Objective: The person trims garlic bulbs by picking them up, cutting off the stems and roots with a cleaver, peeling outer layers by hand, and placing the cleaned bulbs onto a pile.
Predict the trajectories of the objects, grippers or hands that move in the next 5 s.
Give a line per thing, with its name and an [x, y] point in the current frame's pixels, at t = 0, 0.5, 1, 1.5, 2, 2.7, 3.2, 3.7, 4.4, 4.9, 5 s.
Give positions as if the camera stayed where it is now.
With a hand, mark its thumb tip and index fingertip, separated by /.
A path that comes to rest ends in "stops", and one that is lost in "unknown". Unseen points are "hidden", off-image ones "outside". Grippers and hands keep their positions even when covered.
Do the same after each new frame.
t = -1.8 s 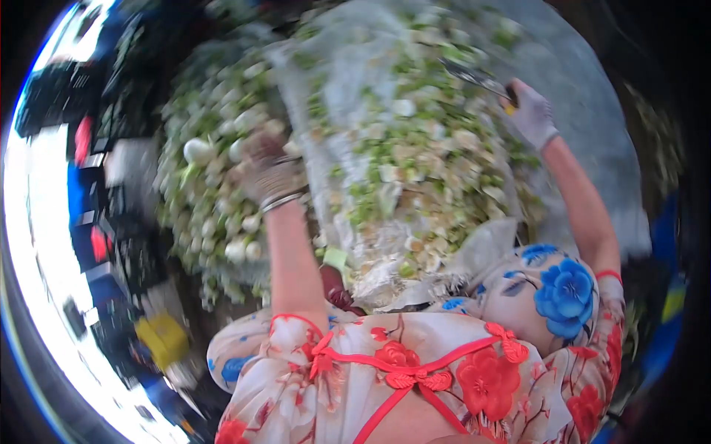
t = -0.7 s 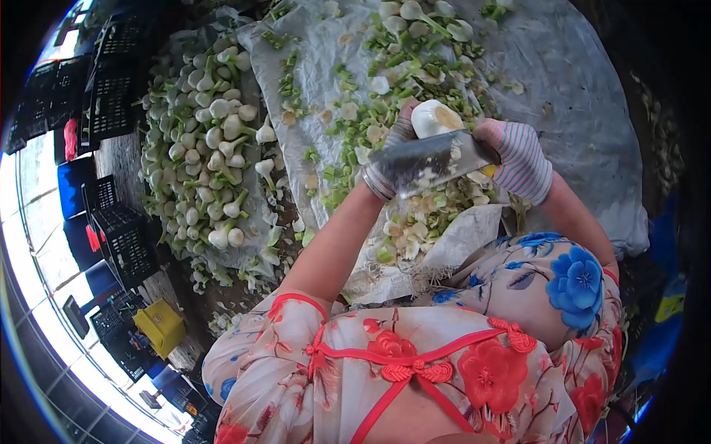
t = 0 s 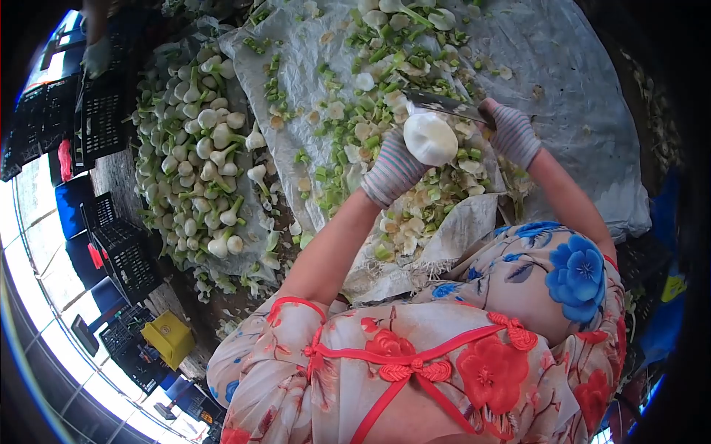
steel cleaver with yellow handle: [447, 107] [415, 150] [482, 73] [428, 13] [387, 181] [407, 161] [433, 125] [421, 144] [398, 140] [415, 9] [384, 8]
white garlic bulb with green stem: [430, 139] [367, 104] [386, 123] [357, 129] [391, 100] [405, 116] [407, 127] [415, 125] [363, 123] [250, 133] hidden
left hand: [444, 143]/[441, 120] [378, 91]/[407, 109] [403, 131]/[403, 126] [348, 143]/[343, 126] [357, 118]/[381, 117] [400, 117]/[420, 108] [437, 144]/[432, 124] [441, 158]/[434, 134] [375, 106]/[404, 109] [245, 130]/[263, 120] [288, 120]/[302, 115]
right hand: [480, 123]/[481, 115] [461, 144]/[457, 125] [497, 95]/[506, 86] [426, 13]/[429, 8] [424, 154]/[415, 139] [462, 149]/[448, 123] [467, 133]/[461, 116] [461, 141]/[458, 120] [446, 132]/[443, 114] [419, 18]/[423, 7] [410, 25]/[412, 12]

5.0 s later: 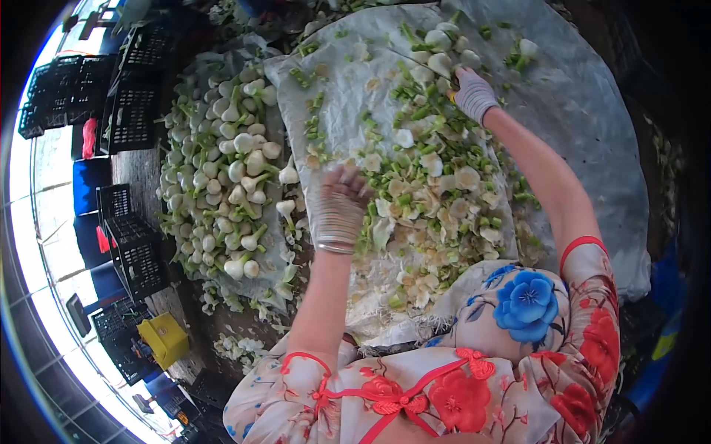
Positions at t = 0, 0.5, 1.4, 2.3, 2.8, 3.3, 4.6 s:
steel cleaver with yellow handle: [433, 67] [458, 187] [490, 159] [486, 148] [465, 36] [447, 136] [477, 161]
white garlic bulb with green stem: [441, 64] [403, 160] [449, 206] [400, 202] hidden hidden hidden
white garlic bulb with green stem: [470, 59] [470, 59] [470, 59] [470, 59] [468, 57] [433, 165] [440, 189]
left hand: [330, 172]/[343, 168] [422, 177]/[420, 159] [464, 216]/[456, 190] [411, 184]/[432, 198] [320, 171]/[334, 165] [439, 182]/[444, 158] [456, 205]/[447, 171]
right hand: [455, 88]/[459, 74] [464, 202]/[468, 186] [505, 190]/[508, 180] [507, 174]/[513, 162] [468, 57]/[478, 47] [455, 172]/[455, 151] [501, 192]/[502, 183]

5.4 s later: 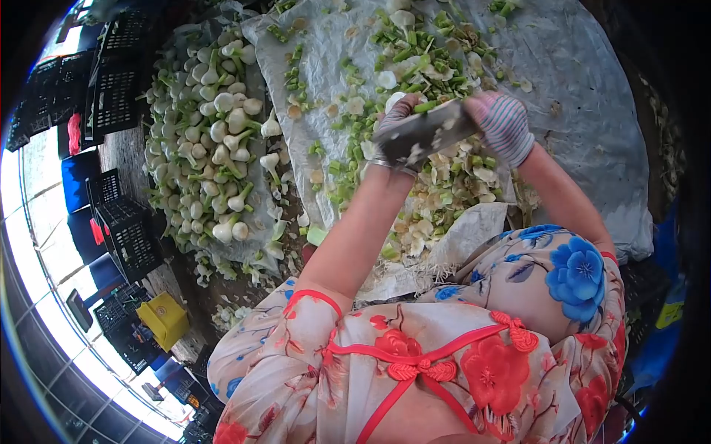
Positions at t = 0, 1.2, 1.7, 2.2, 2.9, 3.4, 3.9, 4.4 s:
steel cleaver with yellow handle: [428, 133] [422, 36] [430, 151] [441, 159] [503, 103] [423, 137] [545, 23] outside
white garlic bulb with green stem: hidden [413, 83] [436, 111] [449, 120] [425, 111] [388, 104] [196, 138] hidden
left hand: [408, 96]/[414, 96] [423, 97]/[411, 70] [421, 93]/[439, 94] [433, 99]/[458, 107] [447, 117]/[437, 103] [396, 88]/[432, 81] [215, 126]/[239, 109] [339, 105]/[344, 101]
right hand: [477, 114]/[474, 100] [433, 85]/[430, 68] [495, 140]/[480, 118] [502, 146]/[493, 128] [511, 119]/[515, 109] [477, 126]/[473, 104] [544, 48]/[554, 49] [510, 1]/outside

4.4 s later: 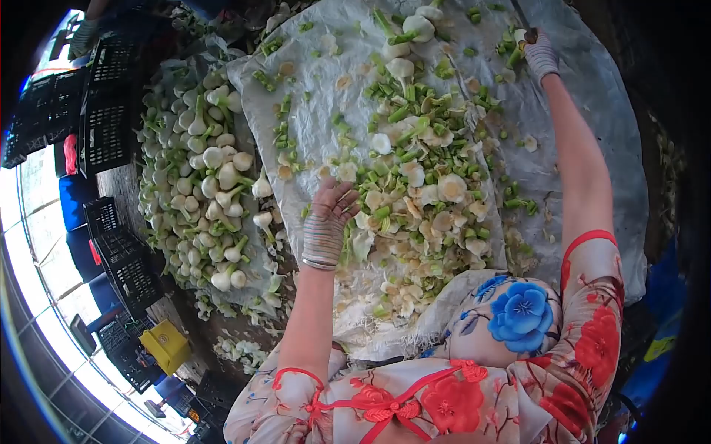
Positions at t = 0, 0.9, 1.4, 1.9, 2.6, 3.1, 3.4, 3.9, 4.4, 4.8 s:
steel cleaver with yellow handle: [520, 16] [444, 233] [455, 207] [432, 278] [492, 133] [366, 53] [423, 41] [521, 123] [492, 157] [409, 247]
white garlic bulb with green stem: [521, 38] [437, 207] [441, 224] [384, 196] [302, 216] hidden hidden hidden hidden hidden
white garlic bulb with green stem: [400, 69] [400, 69] [400, 69] [400, 69] [400, 69] [394, 71] [387, 98] [381, 94] [390, 157] [408, 229]
left hand: [328, 193]/[334, 179] [445, 242]/[449, 223] [461, 245]/[463, 226] [412, 215]/[424, 216] [299, 209]/[319, 221] [309, 223]/[319, 213] [338, 217]/[345, 206] [386, 97]/[352, 90] [401, 174]/[391, 136] [409, 228]/[423, 209]
right hand: [520, 41]/[527, 29] [498, 248]/[488, 231] [495, 225]/[495, 211] [485, 261]/[482, 250] [514, 169]/[524, 158] [400, 77]/[406, 61] [410, 77]/[413, 64] [518, 168]/[522, 147] [499, 202]/[506, 184] [475, 250]/[469, 234]

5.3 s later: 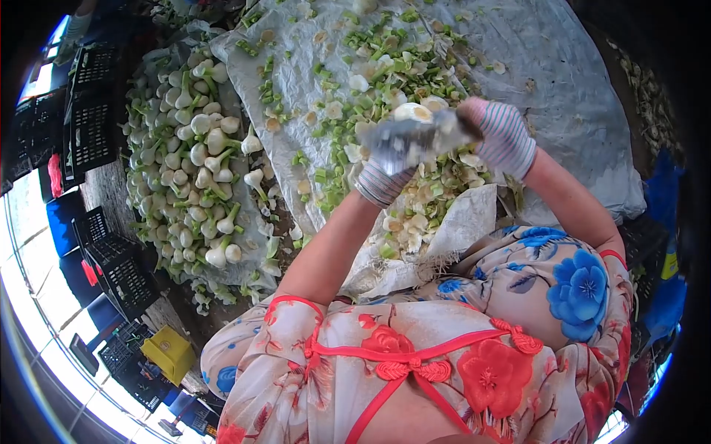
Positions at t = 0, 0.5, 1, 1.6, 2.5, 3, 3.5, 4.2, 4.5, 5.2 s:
steel cleaver with yellow handle: [418, 137] [438, 153] [417, 154] outside [395, 130] [424, 97] [391, 142] outside [362, 10] [319, 45]
white garlic bulb with green stem: [413, 114] [373, 90] [395, 116] [191, 178] hidden hidden hidden hidden hidden hidden
white garlic bulb with green stem: outside outside outside outside [388, 100] [398, 119] [352, 114] hidden hidden hidden
white garlic bulb with green stem: [364, 4] [364, 4] [364, 4] [364, 4] [364, 4] [364, 4] [364, 4] [359, 10] [355, 70] [352, 77]
left hand: [429, 134]/[425, 115] [373, 85]/[374, 80] [404, 102]/[420, 107] [201, 180]/[201, 171] [389, 113]/[394, 94] [425, 130]/[421, 111] [353, 94]/[390, 93] [255, 131]/[269, 120] [364, 87]/[337, 81] [349, 114]/[324, 99]
right hand: [471, 126]/[465, 107] [472, 140]/[474, 123] [474, 132]/[470, 118] [402, 5]/outside [459, 116]/[443, 95] [463, 110]/[459, 95] [436, 124]/[431, 108] [360, 10]/outside [371, 53]/[370, 50] [350, 73]/[354, 66]

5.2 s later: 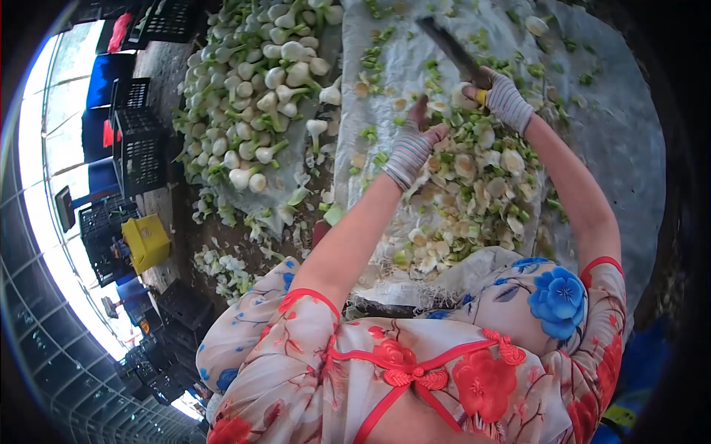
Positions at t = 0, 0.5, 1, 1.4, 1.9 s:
steel cleaver with yellow handle: [452, 50] [469, 167] [512, 143] [472, 202] [563, 99]
white garlic bulb with green stem: [464, 97] [500, 143] [499, 173] [462, 103] [451, 122]
left hand: [445, 127]/[428, 99] [474, 134]/[491, 127] [503, 188]/[499, 152] [453, 92]/[464, 94] [442, 107]/[446, 104]
right hand: [465, 92]/[470, 87] [533, 181]/[529, 163] [531, 179]/[534, 164] [520, 196]/[520, 182] [570, 132]/[579, 129]

